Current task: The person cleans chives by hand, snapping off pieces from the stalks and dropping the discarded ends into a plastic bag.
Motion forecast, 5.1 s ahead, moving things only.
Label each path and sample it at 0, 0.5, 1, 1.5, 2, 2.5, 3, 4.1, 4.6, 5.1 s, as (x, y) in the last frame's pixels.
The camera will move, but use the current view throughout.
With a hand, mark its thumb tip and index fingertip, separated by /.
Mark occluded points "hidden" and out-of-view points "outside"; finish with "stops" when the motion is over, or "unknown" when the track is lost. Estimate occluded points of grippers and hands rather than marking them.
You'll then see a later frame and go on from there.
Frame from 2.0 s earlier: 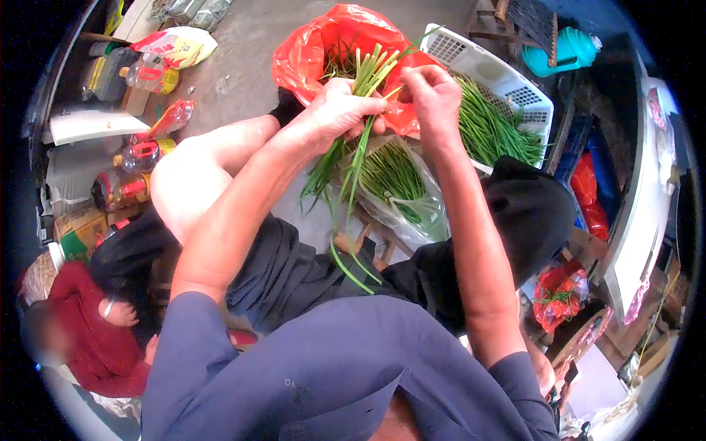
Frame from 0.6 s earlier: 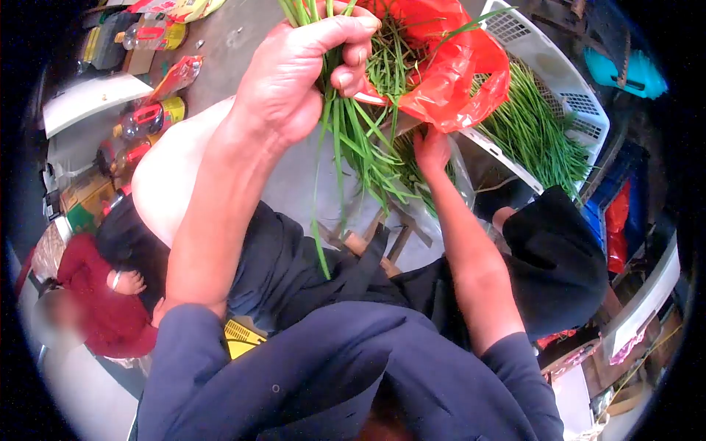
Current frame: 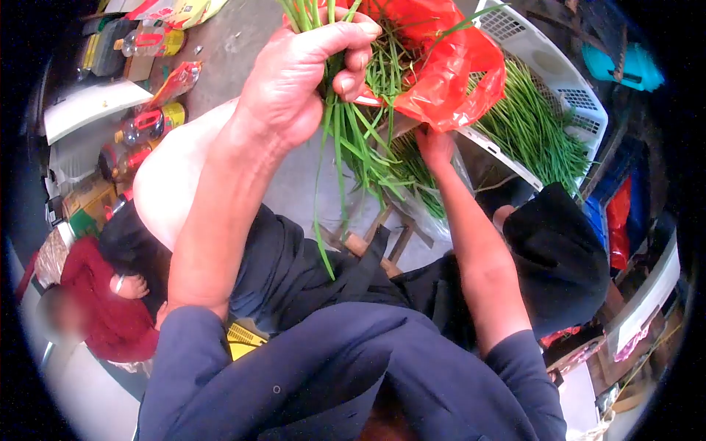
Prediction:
bunch of green chives: (339, 97) (332, 118) (370, 148) (377, 147) (355, 130) (343, 116) (349, 115) (357, 122) (336, 103) (330, 97)
single chive stalk: hidden (417, 166) (438, 194) (417, 163) (388, 131) (379, 112) (380, 111) (380, 131) (350, 110) hidden
left hand: (368, 28)/(379, 32) (367, 32)/(373, 33) (436, 131)/(437, 124) (442, 127)/(433, 119) (412, 92)/(404, 95) (387, 76)/(385, 81) (384, 65)/(389, 63) (400, 75)/(418, 90) (343, 23)/(381, 32) (343, 20)/(372, 20)
right hand: (418, 128)/(425, 123) (426, 154)/(434, 152) (483, 130)/(474, 126) (476, 99)/(460, 99) (429, 76)/(425, 74) (463, 9)/(458, 10) (400, 32)/(394, 47) (433, 37)/(430, 38) (421, 90)/(429, 116) (425, 144)/(431, 144)

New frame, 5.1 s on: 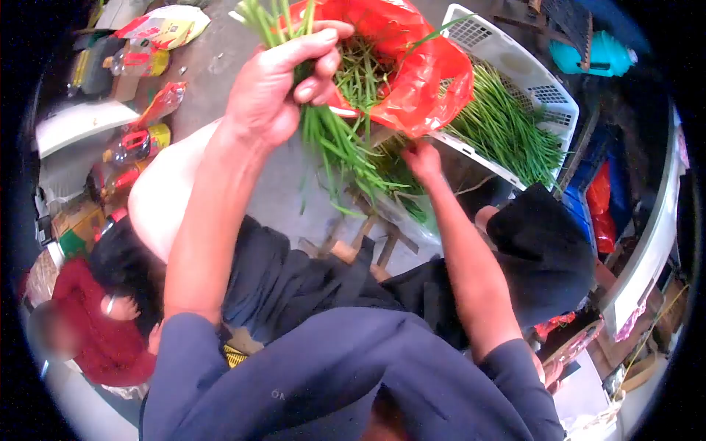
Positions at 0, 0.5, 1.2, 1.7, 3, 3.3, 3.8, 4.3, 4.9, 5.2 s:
bunch of green chives: (312, 105) (325, 92) (325, 135) (358, 154) (345, 150) (342, 146) (296, 119) (309, 121) (330, 129) (329, 130)
single chive stalk: hidden hidden (408, 190) (403, 168) (361, 166) (361, 151) (319, 117) (334, 124) (345, 126) (344, 127)
left hand: (323, 37)/(347, 36) (335, 37)/(356, 39) (372, 90)/(377, 86) (423, 139)/(421, 134) (403, 123)/(394, 118) (395, 121)/(387, 116) (334, 78)/(332, 86) (352, 78)/(356, 83) (362, 85)/(366, 91) (362, 81)/(365, 87)
right hand: (403, 153)/(408, 152) (393, 131)/(404, 119) (415, 153)/(414, 152) (442, 97)/(430, 105) (419, 100)/(410, 116) (458, 82)/(447, 85) (456, 30)/(447, 33) (377, 49)/(368, 63) (393, 62)/(383, 67) (398, 55)/(388, 62)

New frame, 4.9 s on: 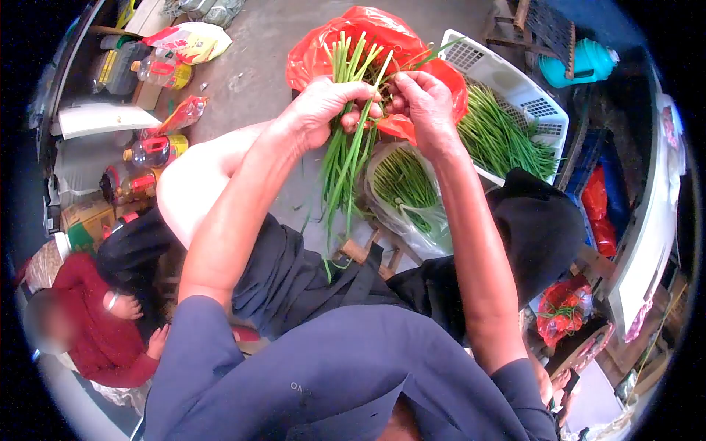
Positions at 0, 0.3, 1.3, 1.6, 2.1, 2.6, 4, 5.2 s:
bunch of green chives: (347, 127) (347, 128) (342, 125) (340, 124) (342, 111) (339, 102) (323, 95) (368, 149)
single chive stalk: (360, 127) (359, 128) (348, 138) (343, 130) (335, 129) (336, 105) hidden hidden
right hand: (398, 76)/(390, 81) (401, 69)/(394, 76) (408, 74)/(402, 81) (417, 78)/(414, 81) (406, 92)/(412, 112) (411, 167)/(413, 169) (395, 149)/(400, 140) (437, 111)/(430, 114)

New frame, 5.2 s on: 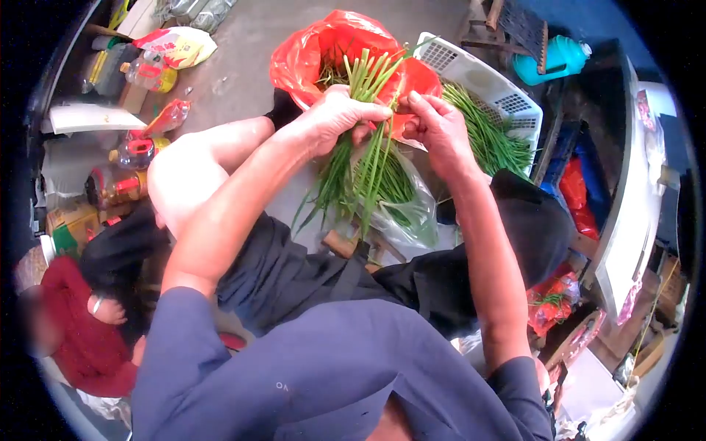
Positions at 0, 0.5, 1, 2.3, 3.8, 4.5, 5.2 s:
bunch of green chives: (347, 135) (333, 127) (317, 116) (325, 120) (324, 92) (396, 101) (410, 128)
single chive stalk: (378, 152) (352, 137) (337, 121) (339, 127) hidden hidden hidden
left hand: (388, 110)/(384, 110) (368, 102)/(365, 104) (346, 86)/(348, 92) (348, 86)/(353, 87) (336, 65)/(351, 66) (228, 93)/(257, 105) (249, 75)/(261, 90)
right hand: (411, 98)/(404, 102) (381, 97)/(383, 101) (396, 42)/(394, 47) (358, 69)/(353, 77) (385, 168)/(390, 168) (381, 168)/(382, 169) (374, 163)/(374, 167)

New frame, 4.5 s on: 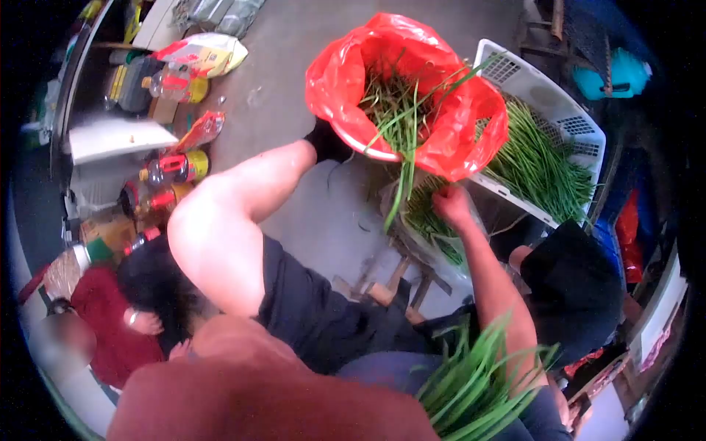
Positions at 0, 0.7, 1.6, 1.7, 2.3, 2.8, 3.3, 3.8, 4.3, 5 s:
bunch of green chives: (469, 395) (482, 364) (402, 231) (408, 269) outside (374, 221) (399, 231) (400, 228) (393, 230) (386, 221)
single chive stalk: hidden hidden hidden hidden hidden (455, 241) (435, 246) (421, 239) (410, 247) (404, 235)
left hand: (206, 403)/(254, 426) (220, 371)/(250, 405) (251, 324)/(258, 380) (243, 389)/(241, 432) unknown
right hand: (434, 197)/(435, 197) (427, 189)/(426, 193) (431, 176)/(438, 171) (430, 180)/(437, 172) (434, 197)/(437, 191) (471, 201)/(469, 195) (474, 176)/(465, 174) (454, 158)/(451, 176) (488, 129)/(473, 156) (463, 131)/(457, 151)

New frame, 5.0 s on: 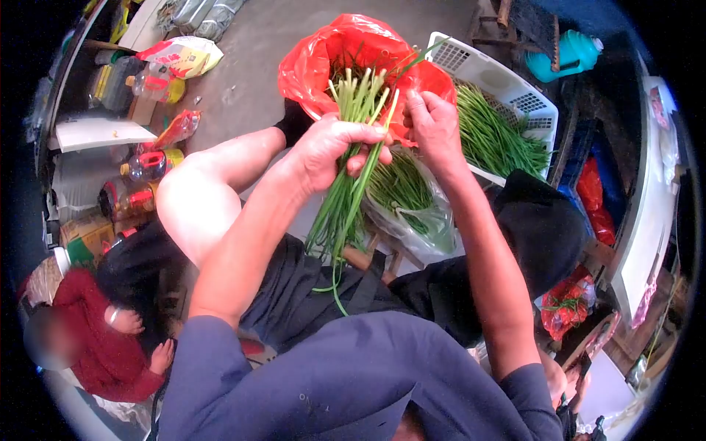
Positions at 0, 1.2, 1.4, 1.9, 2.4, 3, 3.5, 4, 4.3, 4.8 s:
bunch of green chives: (350, 160) (316, 110) (317, 117) (330, 142) (359, 157) (350, 150) (335, 148) (341, 148) (346, 149) (351, 152)
single chive stalk: hidden hidden hidden (398, 183) (395, 168) (365, 163) (353, 154) (359, 154) (357, 154) (338, 168)
left hand: (382, 131)/(387, 138) (325, 69)/(332, 78) (332, 77)/(333, 82) (361, 110)/(362, 110) (399, 138)/(404, 131) (381, 123)/(380, 125) (362, 113)/(363, 117) (365, 110)/(371, 110) (366, 109)/(373, 111) (366, 108)/(378, 112)
right hand: (410, 93)/(407, 112) (393, 150)/(401, 138) (401, 159)/(405, 156) (407, 149)/(405, 149) (412, 121)/(399, 116) (404, 110)/(402, 112) (413, 50)/(412, 51) (368, 97)/(366, 105) (375, 93)/(366, 105) (383, 87)/(376, 101)

